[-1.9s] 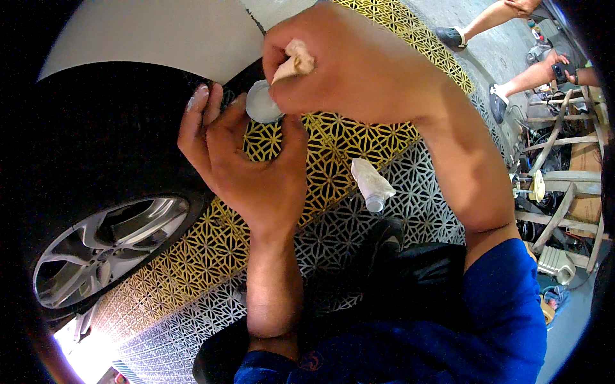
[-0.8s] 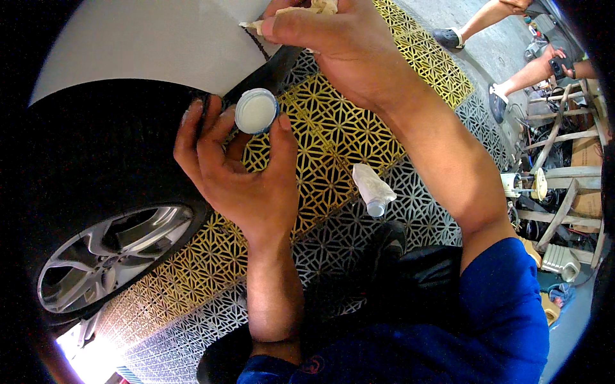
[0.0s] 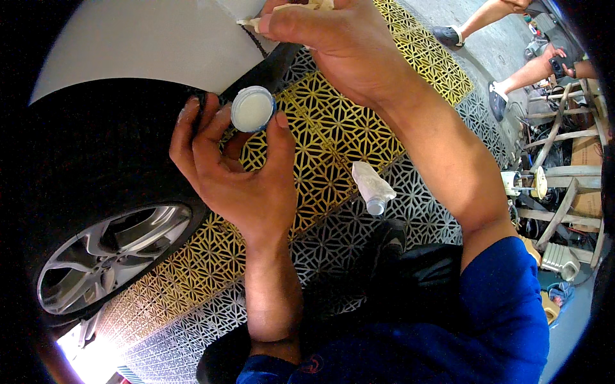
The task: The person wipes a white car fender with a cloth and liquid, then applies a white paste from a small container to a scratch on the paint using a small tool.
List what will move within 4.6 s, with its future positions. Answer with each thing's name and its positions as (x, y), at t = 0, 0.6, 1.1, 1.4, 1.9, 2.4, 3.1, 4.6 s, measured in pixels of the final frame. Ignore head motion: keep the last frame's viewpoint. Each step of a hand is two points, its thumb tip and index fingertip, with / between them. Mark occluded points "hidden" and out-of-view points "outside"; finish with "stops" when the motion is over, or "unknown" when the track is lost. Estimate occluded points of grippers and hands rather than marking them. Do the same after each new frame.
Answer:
twisted beige paper applicator: (288, 11) (285, 10) (287, 11) (299, 24) (286, 85) (298, 17) (256, 19) (257, 21)
left hand: (279, 112)/(227, 103) (279, 115)/(231, 108) (280, 113)/(231, 107) (280, 119)/(233, 109) (291, 120)/(236, 102) (280, 116)/(236, 107) stops
right hand: (253, 18)/(263, 22) (250, 18)/(260, 25) (255, 16)/(262, 23) (266, 49)/(272, 49) (277, 108)/(278, 95) (266, 41)/(274, 39) (258, 25)/(261, 19) (257, 24)/(263, 22)

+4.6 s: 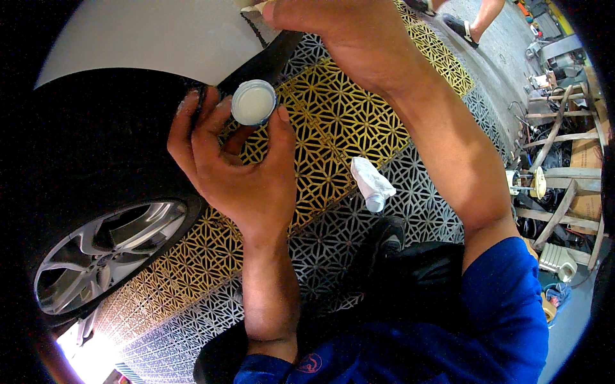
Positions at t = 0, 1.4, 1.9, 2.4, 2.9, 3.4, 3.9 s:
twisted beige paper applicator: (258, 8) (258, 9) (262, 9) (287, 0) (298, 51) (295, 46) (299, 5)
right hand: (258, 11)/(264, 8) (255, 18)/(264, 12) (255, 19)/(262, 9) (256, 17)/(265, 12) (280, 90)/(284, 78) (276, 86)/(282, 75) (262, 26)/(271, 24)

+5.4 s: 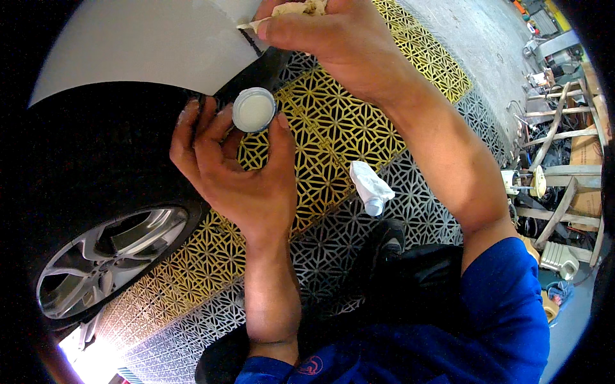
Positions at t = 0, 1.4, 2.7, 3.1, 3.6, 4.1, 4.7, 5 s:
twisted beige paper applicator: (287, 11) (291, 13) (305, 13) (298, 15) stops
right hand: (256, 30)/(261, 27) (259, 31)/(266, 29) (271, 33)/(276, 32) (260, 32)/(272, 31) (255, 34)/(267, 31) stops

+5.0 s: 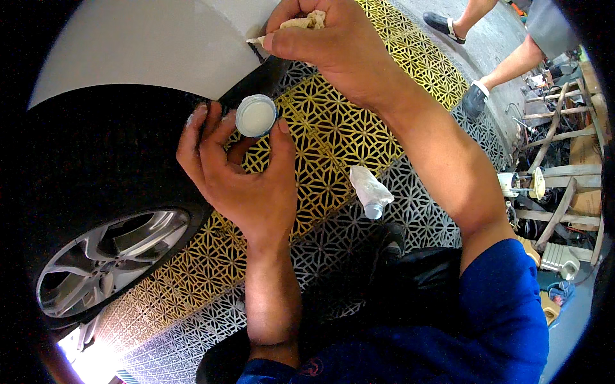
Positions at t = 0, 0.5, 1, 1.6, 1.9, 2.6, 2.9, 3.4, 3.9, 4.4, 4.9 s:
twisted beige paper applicator: (294, 24) (294, 22) (294, 22) (292, 25) (295, 25) (297, 25) (298, 31) (271, 85) (296, 25) stops
right hand: (257, 39)/(267, 39) (259, 39)/(268, 39) (260, 35)/(269, 37) (263, 44)/(269, 40) (267, 42)/(270, 39) (262, 42)/(270, 38) (268, 56)/(274, 53) (267, 111)/(275, 101) (265, 47)/(272, 45) (265, 46)/(269, 42) (263, 44)/(267, 40)

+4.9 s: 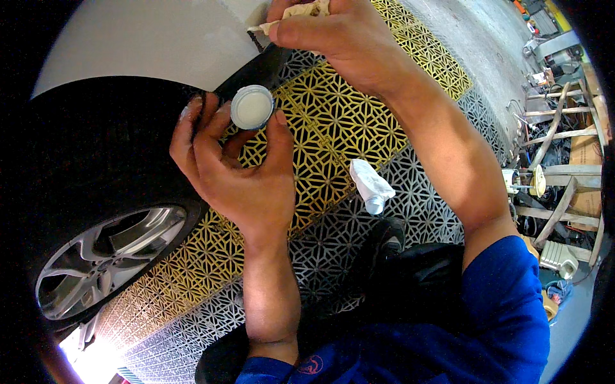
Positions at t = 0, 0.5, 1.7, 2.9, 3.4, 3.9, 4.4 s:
twisted beige paper applicator: (296, 12) (293, 12) (298, 31) (296, 11) stops
right hand: (263, 31)/(267, 28) (262, 35)/(269, 29) (272, 60)/(279, 58) (261, 34)/(266, 30) stops

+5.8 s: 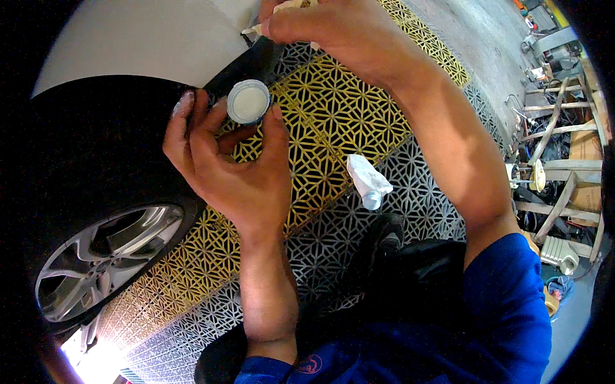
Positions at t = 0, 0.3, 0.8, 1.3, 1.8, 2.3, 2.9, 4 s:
twisted beige paper applicator: (285, 7) (283, 10) (284, 10) (283, 9) (279, 10) (287, 12) (272, 60) (283, 11)
right hand: (263, 25)/(263, 30) (255, 29)/(258, 29) (259, 26)/(262, 29) (258, 29)/(260, 29) (251, 29)/(255, 30) (264, 36)/(269, 39) (256, 99)/(265, 78) (260, 30)/(265, 30)

